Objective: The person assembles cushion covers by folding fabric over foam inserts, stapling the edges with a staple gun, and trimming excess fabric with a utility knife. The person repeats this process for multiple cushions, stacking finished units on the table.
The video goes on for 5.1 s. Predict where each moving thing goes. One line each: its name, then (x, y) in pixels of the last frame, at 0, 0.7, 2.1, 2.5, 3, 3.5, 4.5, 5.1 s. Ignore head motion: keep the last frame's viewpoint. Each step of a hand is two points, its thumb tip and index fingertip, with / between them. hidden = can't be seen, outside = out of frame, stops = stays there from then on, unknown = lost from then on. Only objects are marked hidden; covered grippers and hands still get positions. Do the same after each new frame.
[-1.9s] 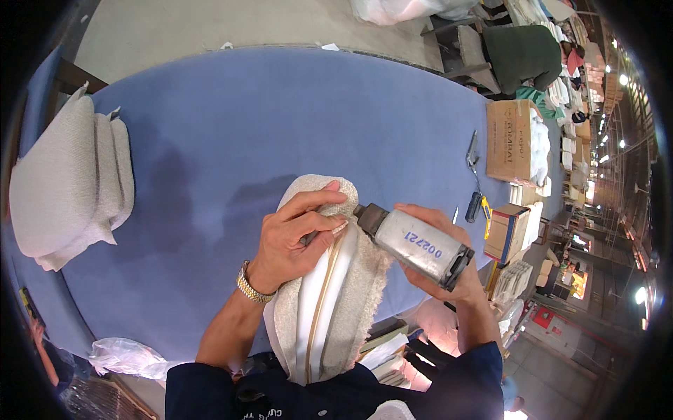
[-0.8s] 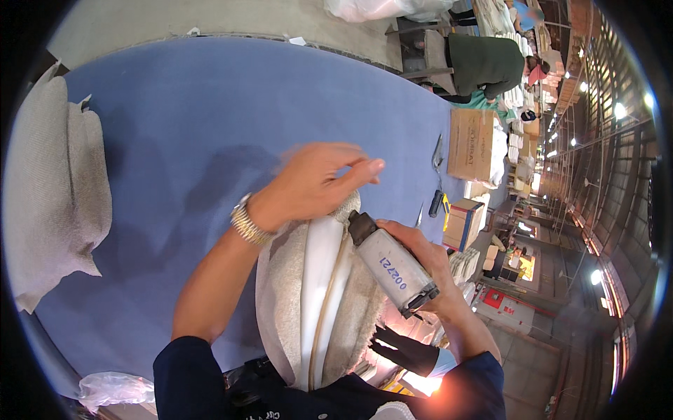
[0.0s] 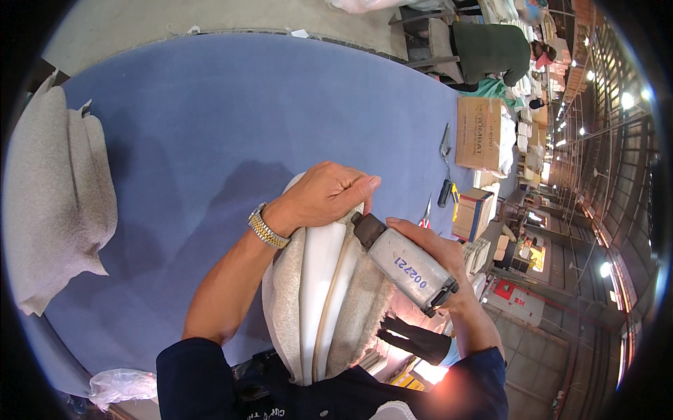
beige fabric-covered cushion: (324, 286) (327, 278) (330, 276) (330, 281) (309, 318) outside outside outside
silver pneumatic staple gun: (406, 265) (398, 260) (410, 230) (403, 225) (409, 263) (357, 288) stops
left hand: (379, 182)/(362, 210) (378, 170)/(365, 204) (368, 158)/(347, 182) (361, 153)/(350, 180) (318, 156)/(321, 207) outside/(450, 399) outside outside
right hand: (394, 289)/(391, 220) (390, 275)/(381, 213) (400, 250)/(385, 190) (396, 243)/(381, 190) (385, 260)/(394, 228) (473, 323)/(488, 295) outside (520, 402)/(520, 406)

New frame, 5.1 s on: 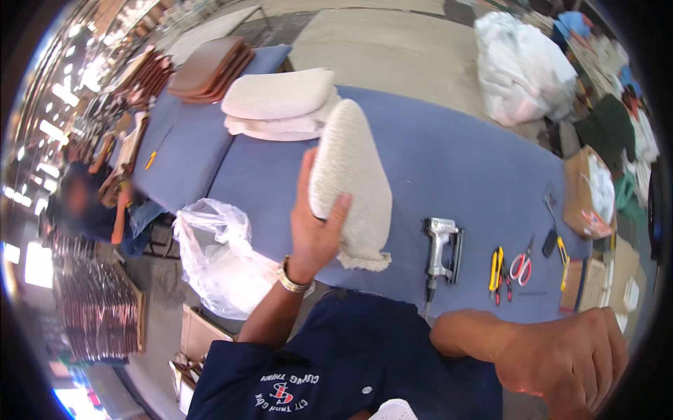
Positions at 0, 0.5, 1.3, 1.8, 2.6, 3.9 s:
beige fabric-covered cushion: (352, 184) (313, 222) (323, 199) (309, 175) (279, 179) (340, 190)
left hand: (345, 196)/(309, 154) (239, 216)/(246, 217) (248, 206)/(257, 216) (310, 155)/(322, 119) (286, 128)/(283, 106) (338, 176)/(354, 148)

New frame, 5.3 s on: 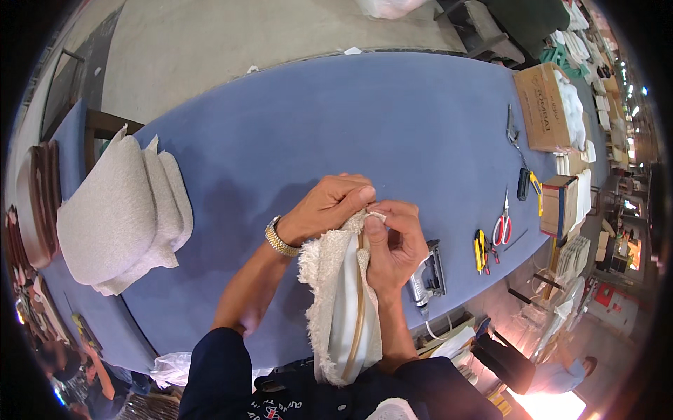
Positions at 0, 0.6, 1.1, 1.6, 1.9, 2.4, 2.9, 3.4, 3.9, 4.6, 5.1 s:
beige fabric-covered cushion: (342, 294) (345, 286) (346, 287) (362, 285) (365, 288) (360, 292) (354, 290) (362, 285) (360, 282) (351, 284) (339, 292)
silver pneumatic staple gun: (428, 275) (428, 275) (428, 275) (428, 275) (431, 258) (487, 262) (443, 263) (443, 262) (439, 261) (428, 243) (418, 277)
left hand: (368, 190)/(364, 210) (353, 174)/(362, 196) (356, 210)/(360, 194) (380, 228)/(386, 198) (388, 234)/(395, 198) (388, 237)/(400, 196) (382, 238)/(397, 192) (412, 192)/(409, 210) (420, 188)/(397, 215) (413, 162)/(392, 206) (347, 149)/(361, 187)
right hand: (363, 219)/(374, 216) (373, 237)/(377, 235) (370, 247)/(372, 244) (393, 256)/(396, 251) (406, 284)/(430, 256) (464, 284)/(473, 234) (436, 291)/(420, 217) (445, 288)/(416, 224) (441, 282)/(409, 217) (425, 275)/(399, 202) (414, 286)/(405, 233)

